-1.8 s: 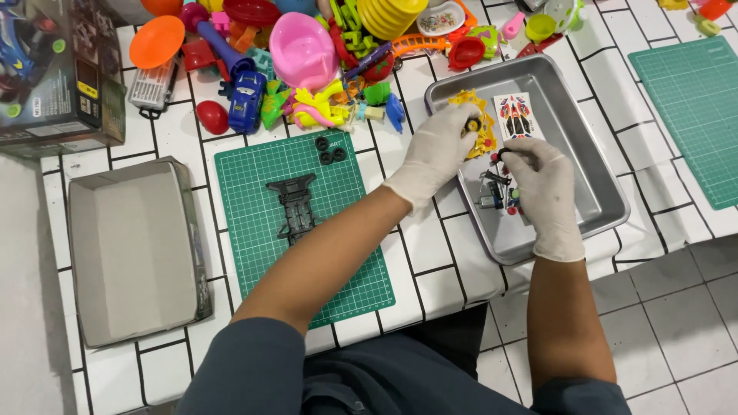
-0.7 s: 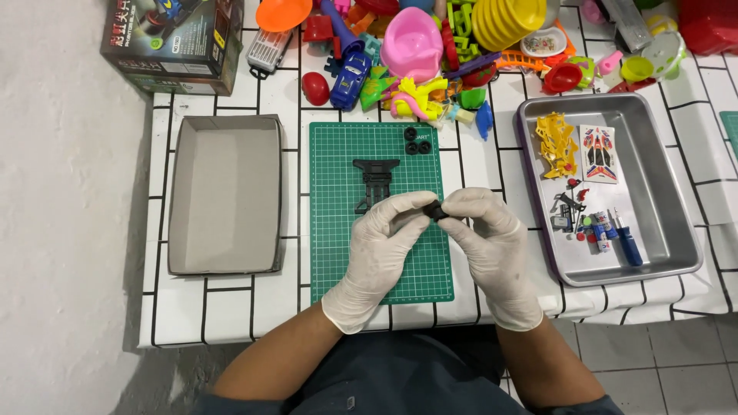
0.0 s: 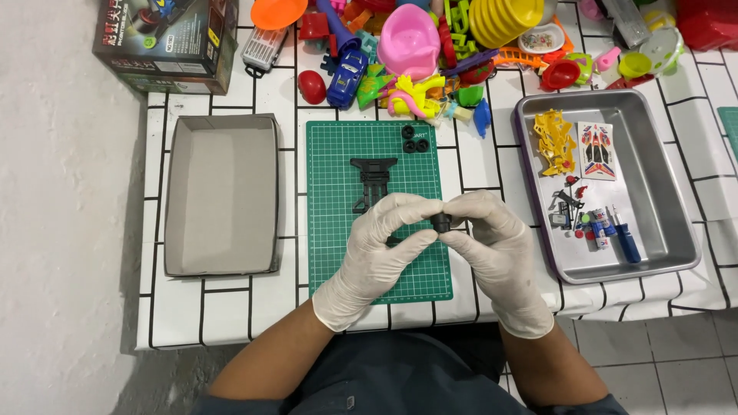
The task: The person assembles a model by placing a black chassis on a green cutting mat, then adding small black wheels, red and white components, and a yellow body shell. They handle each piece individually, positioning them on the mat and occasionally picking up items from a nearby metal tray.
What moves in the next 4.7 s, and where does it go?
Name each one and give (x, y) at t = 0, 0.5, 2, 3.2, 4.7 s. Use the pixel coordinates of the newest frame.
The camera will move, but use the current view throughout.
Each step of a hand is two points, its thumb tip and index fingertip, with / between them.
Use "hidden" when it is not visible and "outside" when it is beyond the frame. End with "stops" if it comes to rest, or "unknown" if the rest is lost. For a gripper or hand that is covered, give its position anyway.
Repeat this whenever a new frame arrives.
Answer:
black toy wheel: (441, 221) (431, 215) (421, 132) stops
small red rollers: (571, 180) (571, 180) (571, 180) (566, 165) hidden
left hand: (440, 235)/(439, 203) (426, 221)/(428, 201) (339, 156)/(344, 139) (500, 192)/(498, 181) (563, 173)/(567, 173)
right hand: (436, 236)/(446, 208) (430, 223)/(436, 204) (418, 136)/(416, 126) (574, 171)/(565, 160) (593, 242)/(582, 240)

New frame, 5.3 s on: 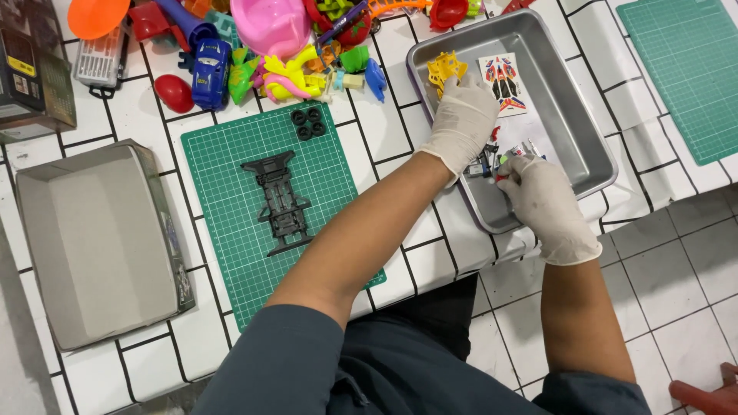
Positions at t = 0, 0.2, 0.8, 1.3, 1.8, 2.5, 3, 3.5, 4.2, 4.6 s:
small red rollers: hidden hidden hidden hidden (354, 160) (276, 198) (225, 222) stops
small red rollers: (500, 178) (501, 181) (512, 184) (511, 179) (516, 172) (242, 200) (238, 206) (233, 212) (241, 208) (234, 208)
left hand: (471, 112)/(478, 110) (471, 113)/(479, 110) (471, 109)/(482, 108) (497, 133)/(491, 135) (351, 159)/(354, 161) (247, 221)/(243, 228) (203, 232)/(192, 211) (241, 217)/(230, 205) (236, 217)/(232, 210) (230, 218)/(226, 208)
right hand: (505, 183)/(502, 183) (501, 186)/(508, 191) (518, 190)/(511, 178) (511, 188)/(513, 177) (513, 182)/(513, 173) (240, 202)/(240, 200) (243, 210)/(241, 209) (236, 201)/(243, 199) (246, 204)/(254, 201) (241, 208)/(249, 203)

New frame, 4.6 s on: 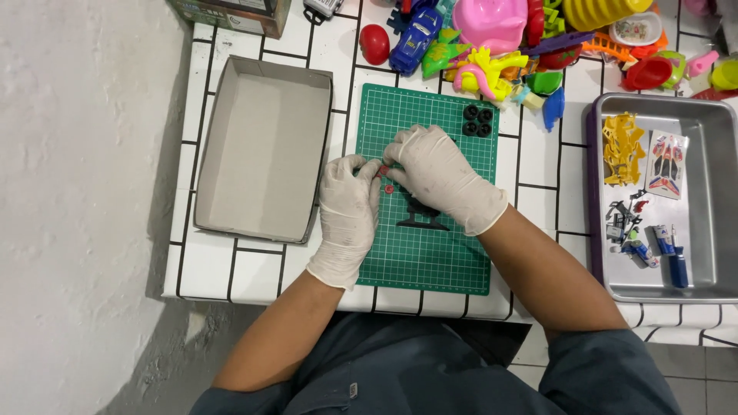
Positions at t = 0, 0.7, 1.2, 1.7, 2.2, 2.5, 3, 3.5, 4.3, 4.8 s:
small white pieces: hidden hidden hidden hidden hidden hidden (639, 154) (474, 237) (448, 242) (447, 245)
left hand: (377, 177)/(378, 167) (372, 175)/(377, 167) (371, 176)/(373, 166) (376, 176)/(380, 157) (380, 173)/(388, 159) (378, 173)/(382, 153) (379, 173)/(383, 154) (379, 176)/(383, 158) (380, 176)/(385, 158) (382, 176)/(389, 156)
right hand: (388, 172)/(397, 171) (385, 183)/(392, 167) (381, 174)/(389, 171) (570, 162)/(567, 143) (624, 175)/(634, 160) (620, 174)/(629, 161) (636, 164)/(644, 144) (478, 250)/(471, 228) (459, 256)/(462, 240) (456, 248)/(454, 240)

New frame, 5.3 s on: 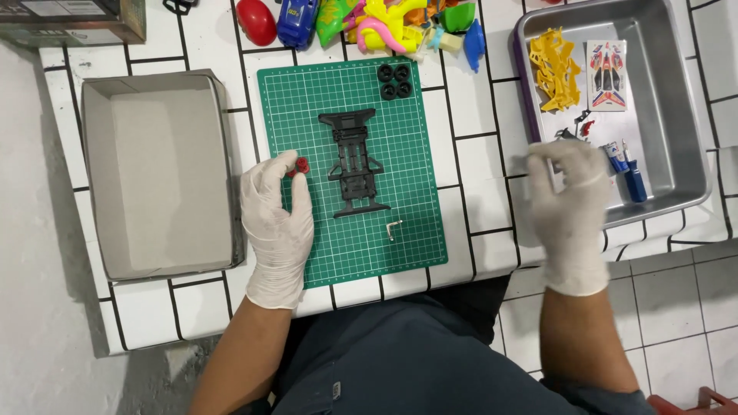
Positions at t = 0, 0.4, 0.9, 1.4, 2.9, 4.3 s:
thin black plastic brace: hidden hidden hidden hidden (597, 132) (343, 76)
left hand: (292, 175)/(292, 154) (287, 175)/(288, 155) (291, 176)/(293, 157) (294, 179)/(290, 159) (316, 151)/(323, 142) (336, 147)/(339, 140)
right hand: (532, 154)/(531, 154) (559, 145)/(565, 161) (510, 160)/(513, 161) (382, 233)/(386, 226) (611, 138)/(609, 133) (520, 103)/(515, 85)

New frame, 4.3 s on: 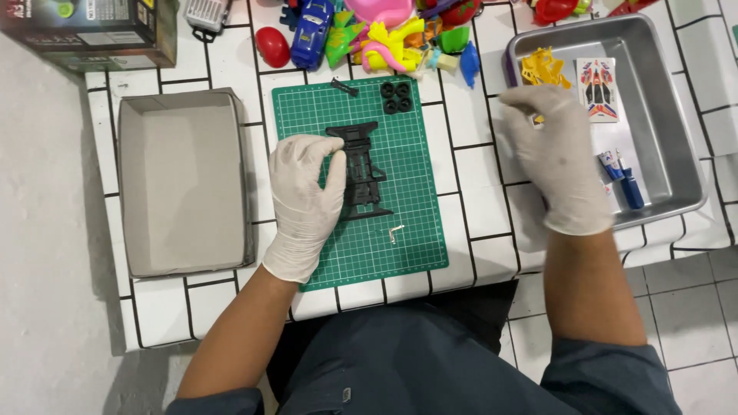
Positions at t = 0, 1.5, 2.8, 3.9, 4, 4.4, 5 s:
wide black plastic cover: hidden (536, 133) (321, 97) (326, 99) (325, 102) (320, 100) (317, 100)
left hand: (337, 151)/(340, 145) (544, 140)/(555, 125) (312, 107)/(317, 103) (316, 108)/(320, 99) (316, 107)/(320, 99) (308, 105)/(317, 91) (289, 90)/(295, 69)
right hand: (507, 112)/(502, 96) (546, 141)/(543, 138) (364, 96)/(358, 96) (370, 94)/(359, 93) (370, 93)/(358, 94) (369, 96)/(358, 94) (610, 120)/(602, 112)

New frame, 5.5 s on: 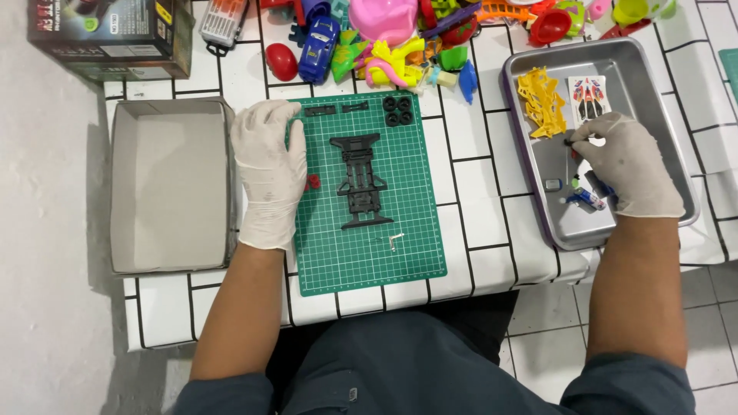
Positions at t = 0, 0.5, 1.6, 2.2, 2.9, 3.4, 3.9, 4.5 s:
tiny black plastic clip: (570, 141) (414, 125) (326, 129) stops
yellow car body shell: (542, 101) (542, 101) (542, 101) (572, 93) (450, 156) (415, 177) (417, 180) (396, 179)
left hand: (293, 122)/(297, 108) (295, 125)/(297, 112) (293, 123)/(296, 108) (328, 131)/(330, 115) (443, 174)/(441, 163) (421, 186)/(421, 192) (387, 205)/(376, 151) (358, 229)/(354, 163)
right hand: (579, 147)/(575, 142) (416, 140)/(412, 126) (564, 107)/(568, 116) (620, 109)/(618, 118) (518, 142)/(491, 142) (411, 221)/(414, 161) (417, 222)/(407, 136) (400, 220)/(379, 148)

